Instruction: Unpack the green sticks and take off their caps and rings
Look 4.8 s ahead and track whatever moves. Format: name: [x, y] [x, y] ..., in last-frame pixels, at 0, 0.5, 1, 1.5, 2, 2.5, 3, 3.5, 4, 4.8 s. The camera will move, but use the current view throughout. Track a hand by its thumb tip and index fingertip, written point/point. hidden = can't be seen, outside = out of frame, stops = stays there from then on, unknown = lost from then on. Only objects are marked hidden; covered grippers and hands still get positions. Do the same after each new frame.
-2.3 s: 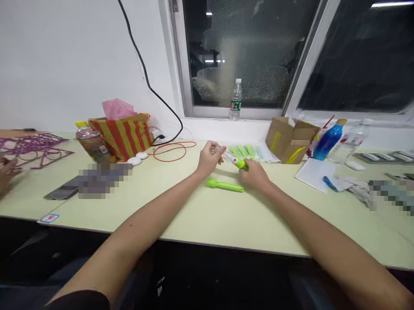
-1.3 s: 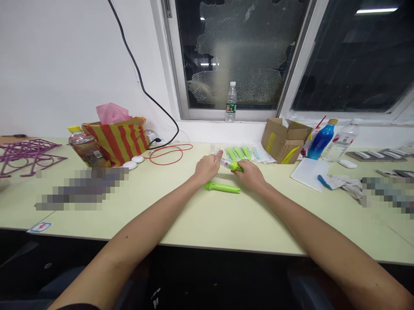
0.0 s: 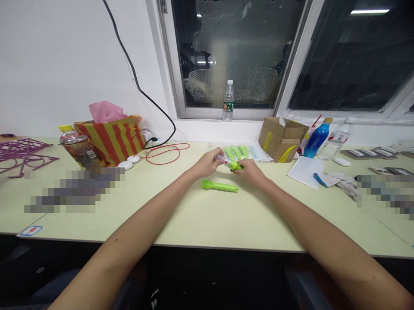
green stick with white tip: [239, 168] [238, 168] [240, 168] [241, 173] [237, 168] [242, 174] [237, 169] [239, 176] [237, 174] [226, 166]
clear dome cap: [221, 158] [221, 160] [222, 161] [225, 163] [221, 159] [227, 164] [223, 160] [225, 163] [224, 164] [227, 141]
left hand: [223, 161]/[223, 159] [226, 155]/[219, 165] [227, 153]/[222, 162] [230, 159]/[223, 165] [223, 152]/[218, 164] [232, 160]/[225, 167] [224, 153]/[218, 165] [231, 157]/[224, 166] [224, 154]/[216, 163] [232, 157]/[229, 158]
right hand: [234, 170]/[239, 173] [235, 170]/[237, 173] [236, 171]/[240, 173] [232, 180]/[240, 180] [233, 170]/[236, 171] [230, 183]/[242, 183] [231, 173]/[236, 175] [228, 186]/[242, 182] [229, 180]/[237, 179] [222, 168]/[221, 168]

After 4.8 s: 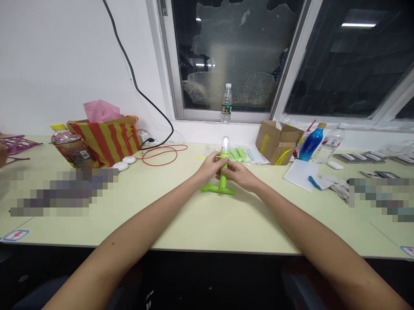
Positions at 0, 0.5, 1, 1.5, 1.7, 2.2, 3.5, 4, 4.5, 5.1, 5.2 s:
green stick with white tip: [224, 169] [205, 160] [206, 161] [206, 163] [206, 164] [207, 164] [209, 157] [223, 154] [207, 151] [200, 153] [199, 154]
clear dome cap: [226, 144] [200, 139] [203, 139] [202, 139] [203, 139] [206, 140] [211, 136] [211, 132] [211, 128] [206, 138] [206, 139]
clear plastic bag with teal stripe: [257, 156] [257, 156] [256, 155] [261, 144] [250, 132] [258, 130] [264, 131] [262, 136] [253, 150] [236, 157] [236, 158]
clear plastic bag with teal stripe: [251, 156] [251, 156] [251, 156] [257, 154] [247, 144] [246, 143] [253, 153] stops
left hand: [230, 159]/[227, 160] [207, 148]/[204, 150] [208, 149]/[205, 151] [215, 151]/[211, 153] [218, 153]/[212, 153] [219, 155]/[214, 154] [218, 152]/[213, 150] [236, 141]/[231, 136] [221, 145]/[215, 143] [214, 156]/[203, 151] [212, 157]/[202, 153]
right hand: [220, 171]/[219, 170] [262, 161]/[261, 157] [261, 161]/[258, 161] [277, 141]/[273, 138] [276, 138]/[275, 137] [289, 142]/[292, 139] [300, 135]/[305, 132] [294, 138]/[297, 138] [280, 144]/[282, 147] [266, 148]/[266, 149] [266, 148]/[267, 149]

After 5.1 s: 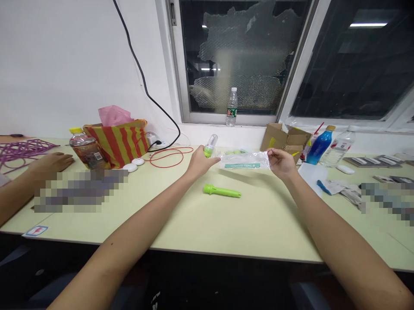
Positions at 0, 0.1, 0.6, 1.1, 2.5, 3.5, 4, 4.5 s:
green stick with white tip: [206, 155] [206, 156] [205, 157] [227, 161] [227, 135] [243, 154] [247, 165] [249, 171]
clear dome cap: [213, 140] [213, 142] [211, 137] [242, 148] [202, 115] [233, 130] [240, 140] [243, 141]
clear plastic bag with teal stripe: [245, 160] [245, 160] [243, 166] [260, 176] [264, 193] [259, 202] [258, 203] [255, 206]
left hand: [220, 159]/[209, 154] [219, 160]/[209, 155] [220, 156]/[214, 155] [245, 167]/[239, 162] [228, 112]/[214, 117] [241, 138]/[236, 130] [248, 146]/[241, 135] [250, 142]/[244, 137]
right hand: [273, 150]/[273, 152] [273, 150]/[274, 152] [272, 148]/[272, 152] [247, 184]/[235, 177] [246, 165]/[243, 165] stops

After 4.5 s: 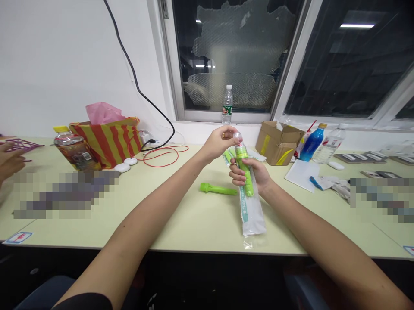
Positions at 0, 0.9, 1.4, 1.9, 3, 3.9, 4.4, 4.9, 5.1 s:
green stick with white tip: [245, 169] [245, 171] [246, 172] [241, 166] [248, 193] [244, 195] [240, 202] stops
clear dome cap: [238, 139] [240, 141] [240, 142] [234, 138] [243, 164] [239, 167] [237, 171] stops
clear plastic bag with teal stripe: [251, 203] [252, 199] [253, 198] [248, 191] [248, 194] [243, 196] [240, 202] stops
left hand: [245, 140]/[239, 136] [246, 143]/[242, 136] [248, 143]/[242, 137] [242, 138]/[233, 133] [230, 153]/[240, 158] [237, 156]/[240, 157] [234, 164]/[234, 157] [234, 166]/[229, 159] [234, 166]/[231, 165]
right hand: [241, 162]/[237, 163] [251, 151]/[253, 153] [247, 146]/[244, 151] [241, 168]/[229, 167] [238, 166]/[233, 167] [236, 156]/[231, 164] [242, 163]/[241, 164] stops

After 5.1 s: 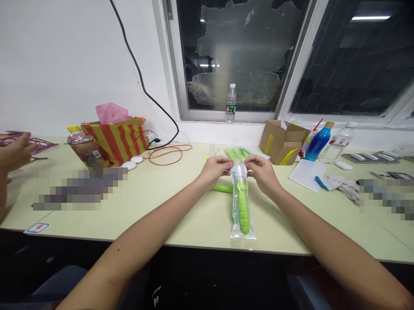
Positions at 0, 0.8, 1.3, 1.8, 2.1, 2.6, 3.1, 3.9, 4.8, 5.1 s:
green stick with white tip: [243, 201] [242, 196] [241, 197] [241, 200] [240, 201] [240, 196] [243, 196] [244, 193] stops
clear plastic bag with teal stripe: [242, 202] [241, 198] [241, 199] [241, 200] [240, 202] [240, 198] [243, 198] [244, 195] stops
left hand: [236, 164]/[233, 164] [233, 164]/[234, 164] [233, 165]/[234, 166] [233, 166]/[239, 167] [231, 168]/[241, 169] [234, 162]/[229, 157] [236, 164]/[231, 164] stops

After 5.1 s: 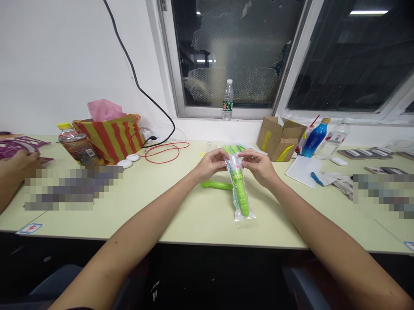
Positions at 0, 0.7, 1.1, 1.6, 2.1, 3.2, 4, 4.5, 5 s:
green stick with white tip: [240, 188] [241, 190] [240, 190] [241, 191] [241, 190] [239, 189] [238, 191] [238, 191] [229, 172]
clear dome cap: [235, 162] [235, 163] [236, 164] [237, 164] [236, 164] [235, 163] [236, 164] [236, 164] [221, 148]
clear plastic bag with teal stripe: [240, 189] [241, 191] [240, 191] [241, 192] [241, 191] [239, 190] [238, 192] [238, 192] [229, 173]
left hand: [230, 164]/[228, 160] [231, 163]/[229, 163] [232, 164]/[228, 155] [231, 163]/[229, 162] [232, 163]/[228, 167] [231, 162]/[226, 166] [231, 162]/[227, 166] [231, 162]/[226, 166] [219, 149]/[216, 154]
right hand: [241, 164]/[240, 157] [242, 162]/[243, 158] [243, 162]/[244, 154] [244, 162]/[242, 153] [244, 167]/[243, 160] [243, 164]/[244, 163] [243, 165]/[245, 164] [244, 164]/[245, 164] [238, 171]/[233, 173]

